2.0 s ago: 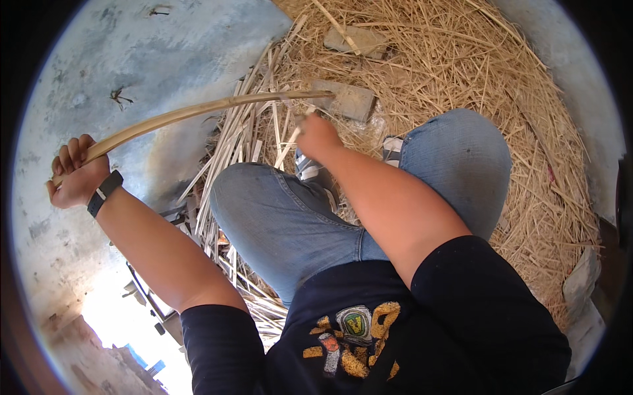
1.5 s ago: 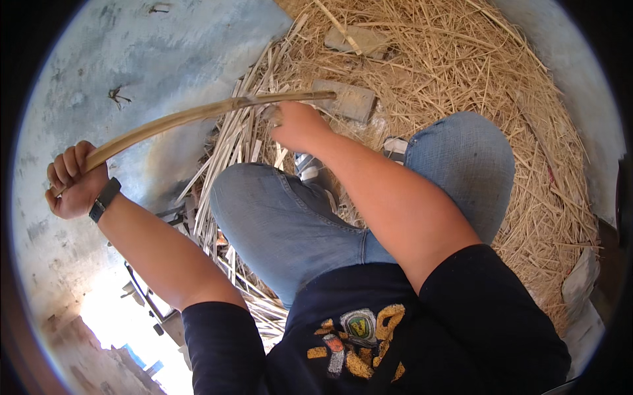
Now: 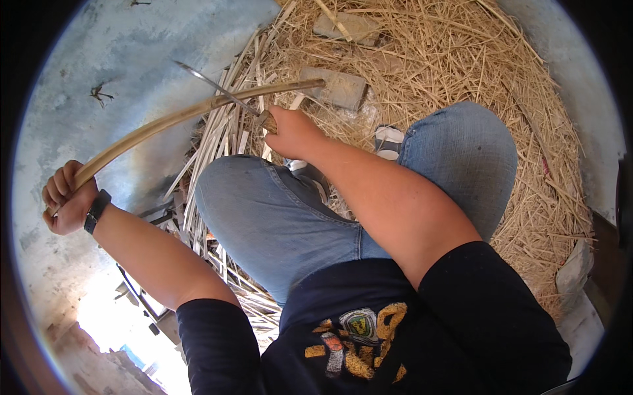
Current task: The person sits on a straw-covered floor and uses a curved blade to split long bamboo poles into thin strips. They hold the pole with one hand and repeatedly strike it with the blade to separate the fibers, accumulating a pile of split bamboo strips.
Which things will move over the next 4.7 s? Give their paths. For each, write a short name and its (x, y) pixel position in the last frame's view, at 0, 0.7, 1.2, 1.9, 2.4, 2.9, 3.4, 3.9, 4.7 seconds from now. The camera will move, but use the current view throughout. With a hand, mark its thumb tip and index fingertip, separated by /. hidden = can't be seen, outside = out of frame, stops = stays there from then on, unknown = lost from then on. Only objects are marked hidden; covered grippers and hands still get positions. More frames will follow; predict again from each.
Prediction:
long split bamboo strip: (178, 117) (188, 129) (135, 198) (122, 213) (116, 205) (111, 176) (110, 162) (104, 142) (84, 159)
machete with wooden handle: (229, 96) (283, 84) (235, 20) (231, 0) (225, 7) outside outside outside (250, 14)
left hand: (47, 210)/(56, 207) (56, 243)/(66, 237) outside outside unknown
right hand: (276, 136)/(276, 119) (294, 124)/(302, 112) (311, 54)/(306, 33) (302, 53)/(299, 24) (318, 50)/(310, 25) (337, 27)/(337, 11) (355, 13)/outside (316, 26)/(324, 11) (343, 40)/(342, 19)

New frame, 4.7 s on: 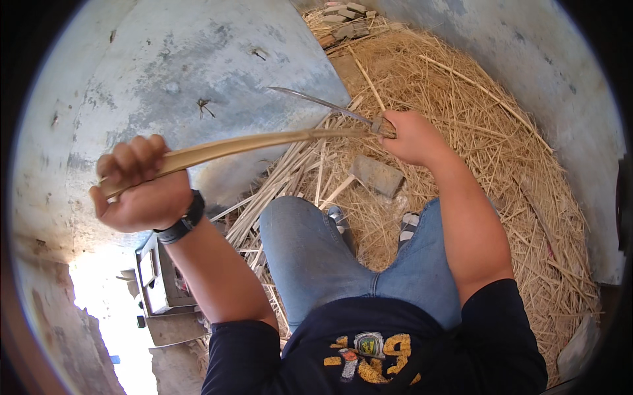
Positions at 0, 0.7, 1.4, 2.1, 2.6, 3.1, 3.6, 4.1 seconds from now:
long split bamboo strip: (242, 143) (258, 141) (264, 140) (261, 144) (252, 143) (250, 138) stops
machete with wooden handle: (336, 109) (337, 111) (351, 91) (324, 110) (291, 143) stops
left hand: (95, 192)/(118, 183) (120, 162)/(185, 121) (128, 120)/(181, 122) (138, 119)/(158, 134) (138, 119)/(159, 137) (126, 114)/(168, 120) (126, 118)/(169, 115) (130, 115)/(169, 111)
right hand: (387, 140)/(389, 125) (387, 142)/(387, 128) (396, 129)/(397, 115) (351, 156)/(354, 138) (327, 185)/(329, 162) (328, 182)/(338, 158) unknown

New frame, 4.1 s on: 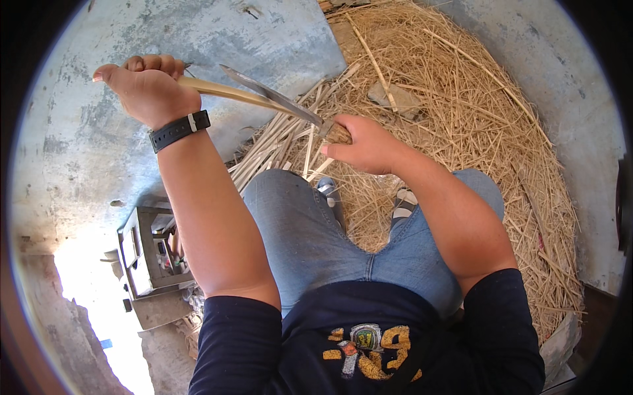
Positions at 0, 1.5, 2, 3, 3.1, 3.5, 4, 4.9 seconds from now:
long split bamboo strip: (237, 95) (252, 104) (251, 119) (247, 112) (255, 109) (250, 113) (246, 123) (250, 116)
machete with wooden handle: (287, 103) (338, 130) (325, 131) (352, 146) (352, 147) (347, 144) (344, 146) (345, 152)
left hand: (96, 81)/(141, 71) (116, 76)/(130, 89) (118, 101)/(127, 112) (118, 93)/(126, 98) (122, 84)/(129, 88) (117, 90)/(125, 95) (113, 113)/(121, 121) (118, 101)/(126, 107)
right hand: (326, 151)/(330, 130) (339, 169)/(339, 156) (335, 169)/(337, 162) (348, 177)/(350, 173) (335, 170)/(341, 161) (339, 172)/(346, 166) (333, 175)/(334, 175) (333, 177)/(336, 165)

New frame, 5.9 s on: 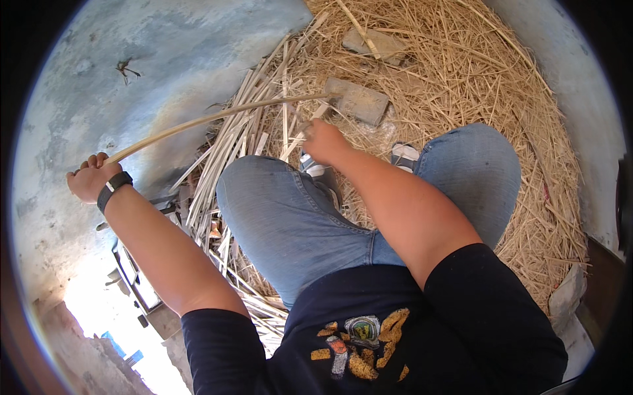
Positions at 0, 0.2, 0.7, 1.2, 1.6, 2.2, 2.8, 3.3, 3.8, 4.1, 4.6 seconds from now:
long split bamboo strip: (208, 118) (205, 118) (205, 113) (205, 116) (202, 123) (206, 118) (210, 120) (216, 127) (177, 136) (131, 146) (125, 144)
machete with wooden handle: (300, 114) (297, 106) (303, 99) (310, 106) (233, 115) (246, 104) (314, 106) (313, 107) (286, 65) (166, 86) outside
left hand: (72, 176)/(83, 177) (69, 171)/(78, 176) (63, 167)/(75, 173) (64, 171)/(76, 179) (67, 181)/(79, 189) (62, 177)/(74, 184) (71, 181)/(79, 187) (78, 195)/(88, 200) (72, 277)/(84, 279) (103, 361)/(115, 360) (106, 373)/(117, 371)
right hand: (306, 142)/(309, 131) (309, 138)/(315, 128) (319, 138)/(324, 126) (327, 139)/(327, 127) (283, 149)/(283, 135) (285, 146)/(288, 133) (321, 143)/(331, 131) (327, 144)/(331, 132) (303, 120)/(314, 106) (261, 96)/(260, 74) (353, 34)/(361, 14)

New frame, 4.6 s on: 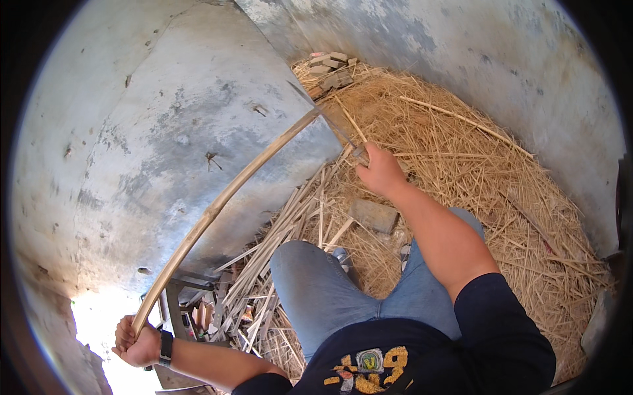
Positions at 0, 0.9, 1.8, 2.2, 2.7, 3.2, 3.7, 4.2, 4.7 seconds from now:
long split bamboo strip: (215, 208) (227, 199) (228, 200) (232, 197) (233, 197) (247, 211) (284, 217) (301, 191) (295, 185)
machete with wooden handle: (331, 124) (327, 117) (317, 137) (309, 136) (339, 112) (315, 143) (341, 114) (333, 126) (323, 141)
left hand: (110, 346)/(126, 349) (104, 337)/(121, 344) (106, 339)/(122, 346) (107, 336)/(125, 344) (100, 339)/(119, 347) (95, 334)/(118, 343) (132, 230)/(156, 251) (184, 152)/(201, 180) (182, 143)/(194, 171)
right hand: (361, 166)/(365, 151) (360, 163)/(363, 150) (359, 166)/(359, 154) (356, 166)/(356, 155) (370, 153)/(373, 142) (368, 169)/(365, 157) (374, 151)/(375, 138) (366, 160)/(370, 147) (356, 173)/(360, 162)

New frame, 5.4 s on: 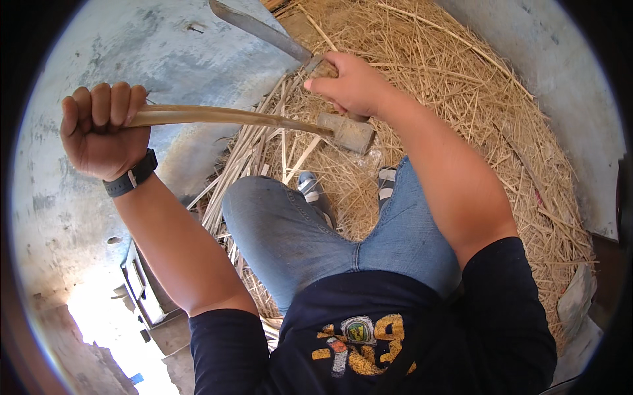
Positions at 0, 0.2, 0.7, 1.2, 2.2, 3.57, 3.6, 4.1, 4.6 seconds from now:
long split bamboo strip: (218, 115) (208, 115) (207, 122) (201, 130) (205, 131) (213, 134) (214, 134) (213, 136) (212, 130)
machete with wooden handle: (275, 38) (246, 67) (257, 117) (243, 121) (228, 122) (302, 129) (305, 137) (283, 131) (260, 126)
left hand: (66, 107)/(87, 133) (70, 109)/(88, 131) (73, 125)/(88, 145) (70, 147)/(84, 160) (67, 146)/(84, 161) (81, 146)/(90, 163) (82, 146)/(91, 164) (80, 147)/(88, 165) (76, 140)/(85, 157)
right hand: (310, 87)/(311, 74) (277, 118)/(285, 102) (288, 161)/(293, 150) (284, 161)/(285, 138) (274, 161)/(273, 138) (319, 168)/(323, 158) (318, 167)/(322, 157) (317, 170)/(320, 159) (289, 165)/(291, 157)

